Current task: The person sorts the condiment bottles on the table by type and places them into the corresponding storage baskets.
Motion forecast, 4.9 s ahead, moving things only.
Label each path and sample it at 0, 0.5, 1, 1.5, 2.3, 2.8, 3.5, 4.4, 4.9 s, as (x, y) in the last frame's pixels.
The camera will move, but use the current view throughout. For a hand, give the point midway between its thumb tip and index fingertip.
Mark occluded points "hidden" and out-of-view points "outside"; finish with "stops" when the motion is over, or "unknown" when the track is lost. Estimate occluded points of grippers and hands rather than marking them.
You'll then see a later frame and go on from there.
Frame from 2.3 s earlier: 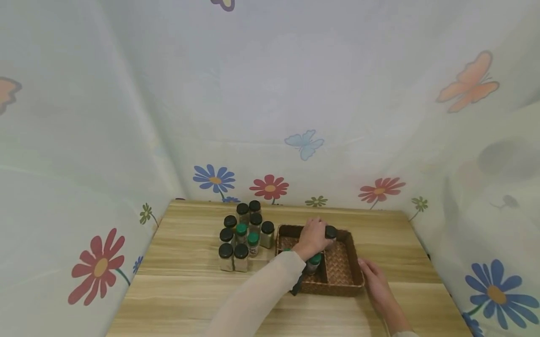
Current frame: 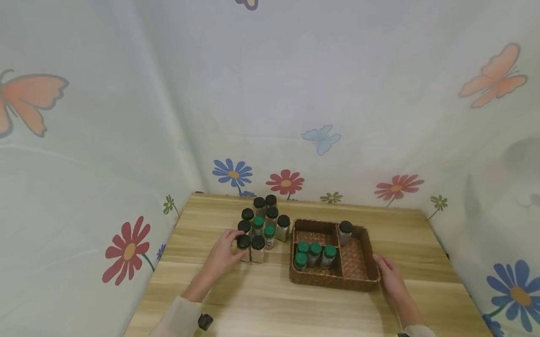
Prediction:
black-lidded jar of beige powder: (244, 247) (243, 250) (243, 250) (241, 254) (294, 251) (338, 243) (355, 242) (348, 243) (348, 244)
left hand: (241, 240) (241, 243) (241, 244) (239, 248) (290, 244) (332, 234) (349, 235) (342, 239) (341, 239)

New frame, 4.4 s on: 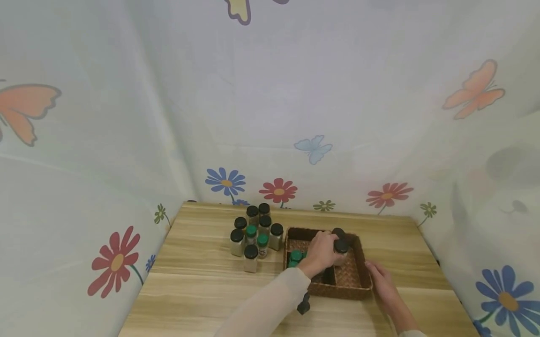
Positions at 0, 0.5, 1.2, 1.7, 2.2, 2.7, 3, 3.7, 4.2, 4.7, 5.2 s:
black-lidded jar of beige powder: (251, 258) (251, 258) (251, 258) (251, 258) (251, 258) (251, 258) (251, 258) (251, 260) (251, 261) (259, 255) (284, 246)
left hand: (335, 246) (334, 246) (330, 244) (293, 235) (257, 240) (250, 248) (249, 250) (247, 254) (246, 255) (255, 250) (279, 239)

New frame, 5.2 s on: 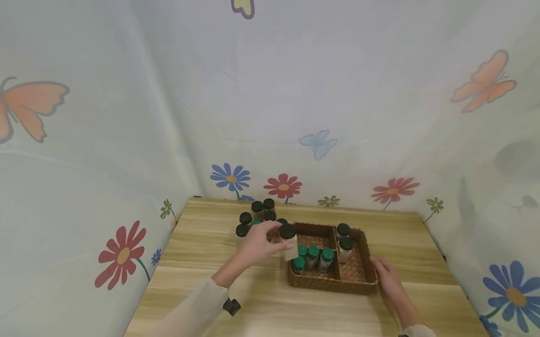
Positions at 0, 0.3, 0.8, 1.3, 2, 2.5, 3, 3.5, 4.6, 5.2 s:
black-lidded jar of beige powder: (289, 242) (304, 236) (337, 242) (350, 251) (353, 261) (352, 263) (352, 268) stops
left hand: (283, 234) (299, 228) (330, 236) (343, 245) (347, 256) (346, 259) (345, 262) (347, 262) (329, 252) (270, 240)

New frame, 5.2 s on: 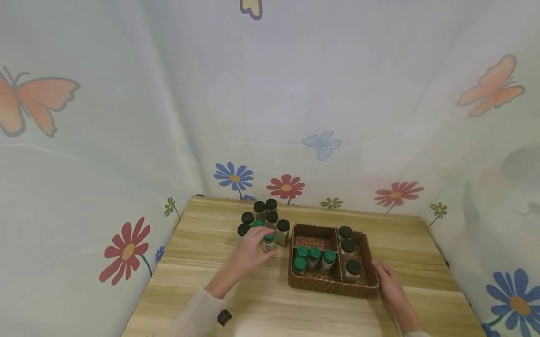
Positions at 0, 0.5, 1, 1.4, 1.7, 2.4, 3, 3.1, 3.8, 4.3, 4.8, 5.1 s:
black-lidded jar of pale powder: (243, 230) (243, 230) (244, 236) (244, 238) (245, 241) (246, 242) (245, 243) (246, 243) (246, 244) (246, 244) (260, 240) (288, 237)
left hand: (272, 240) (246, 229) (241, 228) (242, 231) (240, 236) (242, 239) (242, 238) (242, 238) (243, 241) (243, 239) (258, 237) (285, 233)

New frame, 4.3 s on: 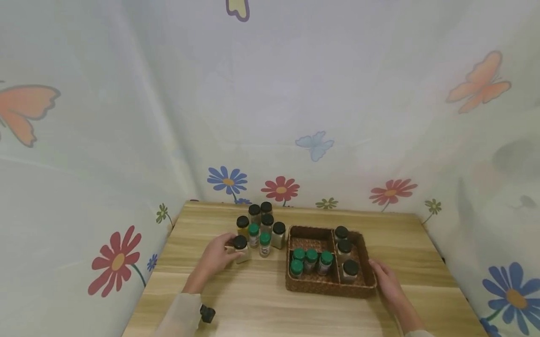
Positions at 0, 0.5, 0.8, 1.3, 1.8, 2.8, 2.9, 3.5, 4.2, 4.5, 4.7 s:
black-lidded jar of pale powder: (241, 248) (255, 244) (283, 239) (322, 233) (345, 226) (356, 236) stops
left hand: (238, 243) (253, 241) (280, 236) (318, 224) (339, 220) (352, 228) stops

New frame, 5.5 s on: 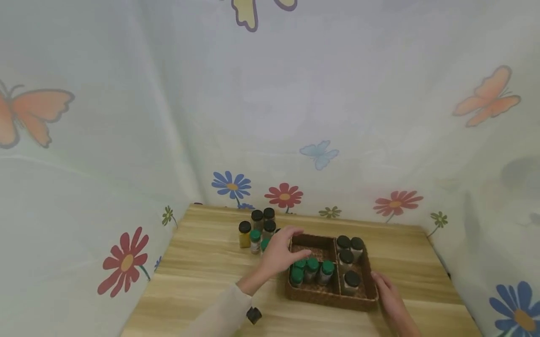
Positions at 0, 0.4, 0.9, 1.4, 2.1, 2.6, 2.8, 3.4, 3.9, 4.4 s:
small green-capped spice bottle: (265, 245) (265, 245) (266, 249) (266, 251) (269, 253) (288, 266) (297, 268) (314, 276) (312, 278) (312, 281)
left hand: (302, 239) (263, 238) (264, 241) (263, 243) (267, 245) (286, 256) (295, 259) (311, 267) (310, 271) (310, 276)

